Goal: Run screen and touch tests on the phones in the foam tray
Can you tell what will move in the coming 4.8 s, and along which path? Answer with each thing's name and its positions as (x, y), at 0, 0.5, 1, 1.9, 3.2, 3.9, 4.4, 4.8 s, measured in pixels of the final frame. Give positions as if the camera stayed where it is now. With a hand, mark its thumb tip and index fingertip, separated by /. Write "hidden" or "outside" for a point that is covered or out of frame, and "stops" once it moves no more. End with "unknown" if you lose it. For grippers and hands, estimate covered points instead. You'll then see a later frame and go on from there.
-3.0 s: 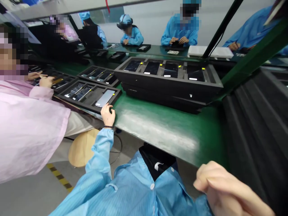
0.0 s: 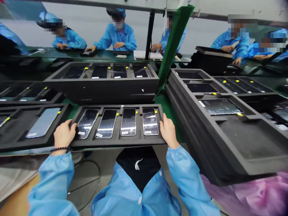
black foam tray holding four phones: (118, 124) (119, 113) stops
left hand: (77, 124)/(74, 123) (74, 116)/(67, 113) (92, 119)/(80, 112) (139, 109)/(137, 91) (124, 118)/(126, 108) (123, 118)/(129, 114) (127, 110)/(131, 103) (109, 110)/(102, 99)
right hand: (162, 121)/(162, 113) (166, 108)/(169, 100) (166, 111)/(166, 104) (165, 114)/(159, 107) (159, 114)/(158, 104) (167, 109)/(158, 111) (163, 107)/(156, 102) (162, 107)/(156, 103)

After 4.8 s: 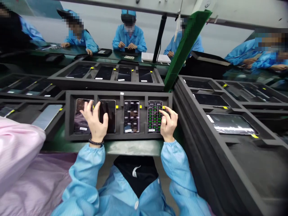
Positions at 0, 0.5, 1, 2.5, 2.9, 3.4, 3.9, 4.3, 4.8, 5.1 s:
left hand: (108, 114)/(102, 101) (116, 113)/(109, 95) (101, 127)/(107, 119) (103, 117)/(106, 107) (95, 118)/(98, 105) (99, 113)/(101, 101) (116, 114)/(118, 102) (128, 114)/(129, 102) (124, 123)/(129, 112) (122, 128)/(127, 118)
right hand: (165, 116)/(158, 110) (168, 115)/(164, 109) (168, 115)/(165, 109) (167, 115)/(164, 111) (157, 115)/(154, 111) (128, 110)/(125, 103) (136, 111)/(134, 104) (134, 111)/(133, 102) (137, 119)/(134, 113) (137, 123)/(135, 118)

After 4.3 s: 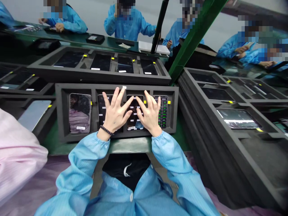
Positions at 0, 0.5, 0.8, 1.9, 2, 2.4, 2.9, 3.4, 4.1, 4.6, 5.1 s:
left hand: (132, 111)/(134, 97) (129, 120)/(133, 108) (126, 126)/(131, 115) (124, 141)/(130, 127) (122, 141)/(129, 127) (114, 138)/(122, 125) (133, 125)/(137, 113) (120, 122)/(123, 107) (101, 115)/(104, 104) (98, 124)/(101, 111) (97, 127)/(99, 114)
right hand: (138, 107)/(137, 98) (142, 116)/(139, 109) (142, 120)/(139, 114) (138, 135)/(136, 131) (136, 135)/(133, 131) (132, 130)/(129, 122) (148, 130)/(143, 124) (142, 122)/(136, 118) (110, 105)/(107, 97) (114, 115)/(111, 109) (111, 121)/(107, 114)

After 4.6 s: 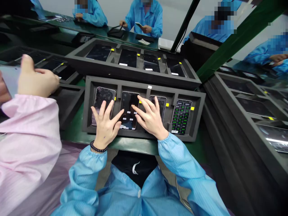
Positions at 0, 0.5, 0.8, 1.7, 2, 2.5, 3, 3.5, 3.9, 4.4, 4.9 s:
left hand: (120, 121)/(124, 109) (119, 124)/(122, 111) (120, 128)/(127, 118) (110, 136)/(116, 122) (120, 127)/(122, 112) (125, 127)/(128, 113) (120, 116)/(123, 103) (96, 79)/(99, 72) (120, 106)/(126, 98) (137, 108)/(141, 97) (126, 105)/(126, 95)
right hand: (136, 114)/(133, 109) (132, 121)/(128, 113) (134, 126)/(130, 121) (123, 135)/(120, 129) (130, 124)/(128, 116) (136, 135)/(132, 130) (139, 138)/(135, 135) (130, 105)/(129, 99) (158, 107)/(155, 103) (150, 106)/(149, 100) (167, 107)/(166, 101)

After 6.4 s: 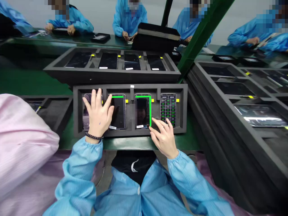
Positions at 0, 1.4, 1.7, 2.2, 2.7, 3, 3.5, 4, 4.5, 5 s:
left hand: (113, 106)/(113, 96) (109, 134)/(112, 127) (116, 120)/(119, 114) (126, 112)/(127, 104) (122, 133)/(126, 129) (123, 111)/(125, 103) (116, 106)/(116, 97) (115, 112)/(117, 102) (116, 119)/(118, 107) (107, 131)/(110, 118)
right hand: (152, 130)/(148, 128) (158, 131)/(153, 128) (159, 131)/(153, 128) (159, 130)/(154, 128) (158, 131)/(153, 128) (149, 116)/(145, 112) (136, 104)/(134, 98) (136, 121)/(133, 116) (138, 132)/(135, 130) (141, 132)/(137, 130)

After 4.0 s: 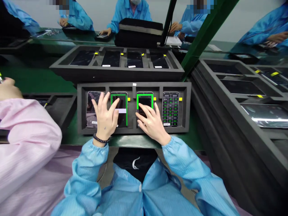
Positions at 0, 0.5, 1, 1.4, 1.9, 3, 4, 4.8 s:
left hand: (117, 110)/(120, 100) (118, 117)/(120, 105) (109, 128)/(112, 116) (100, 127)/(101, 115) (97, 127)/(98, 116) stops
right hand: (138, 119)/(135, 114) (140, 130)/(137, 128) (142, 130)/(139, 128) (140, 129)/(139, 128) (142, 132)/(141, 128) (140, 131)/(139, 128) (139, 123)/(138, 121) (139, 131)/(139, 129)

